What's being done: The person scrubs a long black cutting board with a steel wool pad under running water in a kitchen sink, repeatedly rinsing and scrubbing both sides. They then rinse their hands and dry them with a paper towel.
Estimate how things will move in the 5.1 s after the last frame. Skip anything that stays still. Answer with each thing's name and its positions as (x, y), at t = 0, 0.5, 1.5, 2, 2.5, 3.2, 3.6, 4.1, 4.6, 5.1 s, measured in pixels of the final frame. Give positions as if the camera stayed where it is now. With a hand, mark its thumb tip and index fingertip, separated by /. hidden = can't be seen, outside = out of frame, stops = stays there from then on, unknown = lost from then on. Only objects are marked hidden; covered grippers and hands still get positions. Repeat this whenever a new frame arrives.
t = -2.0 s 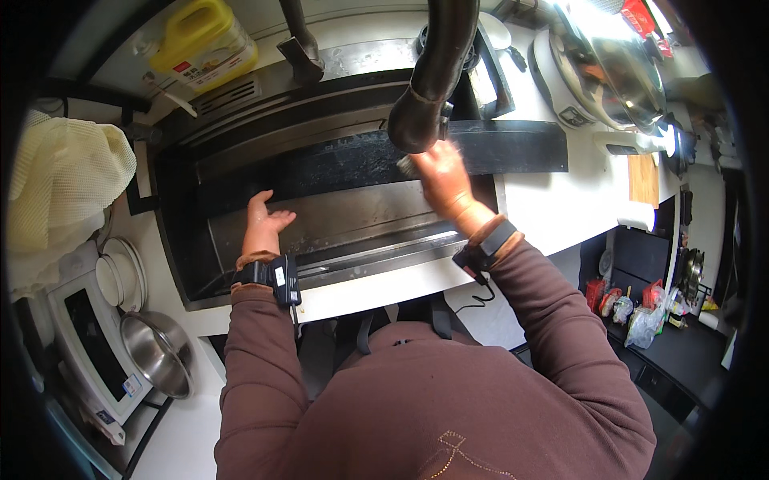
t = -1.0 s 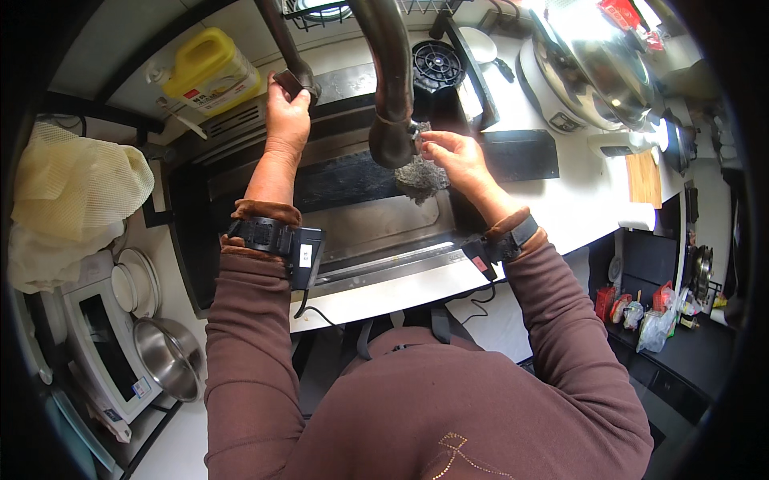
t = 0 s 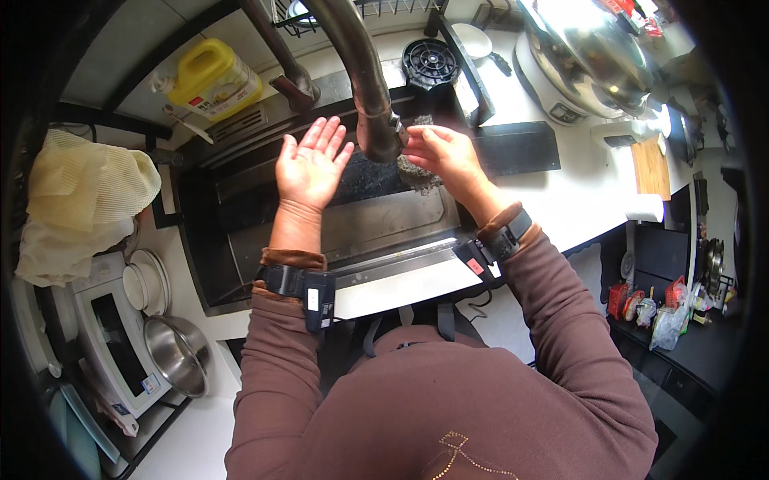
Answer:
left hand: (287, 129)/(326, 115) (278, 115)/(284, 106) (270, 90)/(277, 88) (365, 141)/(389, 149) (391, 139)/(418, 145) (371, 154)/(391, 158) (377, 150)/(411, 149) (370, 156)/(383, 157) (274, 120)/(300, 117) (263, 107)/(266, 95)
right hand: (423, 129)/(408, 130) (403, 122)/(386, 126) (388, 119)/(365, 121) (377, 149)/(379, 152) (425, 154)/(428, 138) (376, 177)/(375, 174) (369, 142)/(360, 145) (373, 191)/(367, 171) (442, 154)/(405, 166) (486, 164)/(440, 169)

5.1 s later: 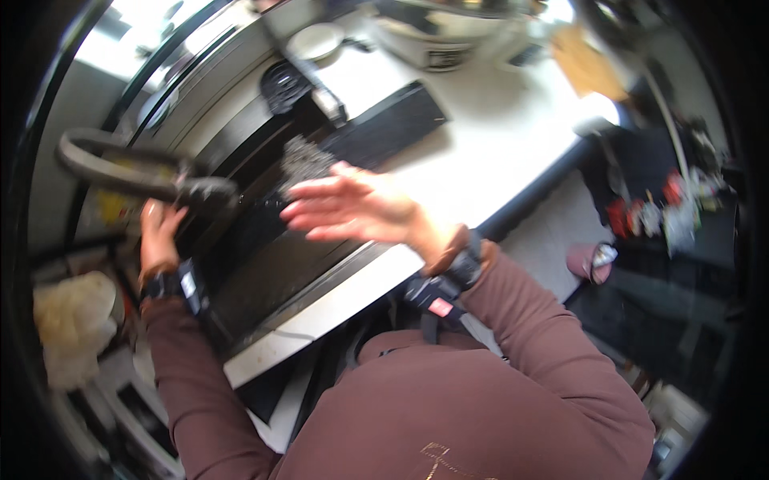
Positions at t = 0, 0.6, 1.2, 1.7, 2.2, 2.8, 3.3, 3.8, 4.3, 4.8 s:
white paper towel roll: (596, 114) (596, 114) (596, 114) (596, 114) (596, 114) (585, 119) (585, 122) (577, 110) (569, 106) (572, 112)
left hand: (163, 199)/(166, 185) (206, 254)/(205, 243) (381, 196)/(370, 186) (570, 119)/(558, 105) (602, 135)/(606, 113) (591, 123)/(584, 108) (588, 130)/(591, 114) (581, 119)/(583, 108) (576, 113)/(576, 104) (578, 111)/(578, 103)
right hand: (338, 164)/(297, 191) (341, 238)/(338, 217) (562, 205)/(563, 198) (580, 136)/(586, 121) (580, 126)/(579, 121) (572, 168)/(572, 168) (577, 128)/(576, 115) (578, 111)/(581, 99) (575, 203)/(572, 197) (568, 123)/(570, 110)

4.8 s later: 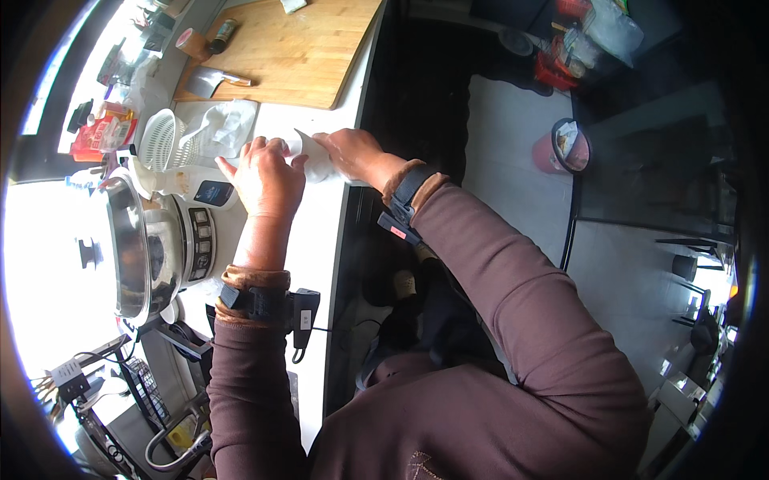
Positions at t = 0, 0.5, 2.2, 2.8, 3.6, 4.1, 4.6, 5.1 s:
white paper towel piece: (442, 217) (444, 240) (690, 302) (699, 307) (719, 291) (721, 272) (723, 244) (723, 258)
left hand: (297, 161)/(285, 158) (306, 152)/(290, 145) (694, 280)/(693, 302) (707, 299)/(697, 307) (720, 292)/(719, 293) (723, 272)/(721, 270) (725, 242)/(723, 239) (724, 249)/(721, 246)
right hand: (329, 152)/(319, 133) (456, 241)/(450, 226) (686, 294)/(690, 291) (701, 312)/(698, 308) (727, 302)/(728, 303) (728, 285)/(728, 282) (735, 262)/(737, 262) (732, 221)/(735, 219)

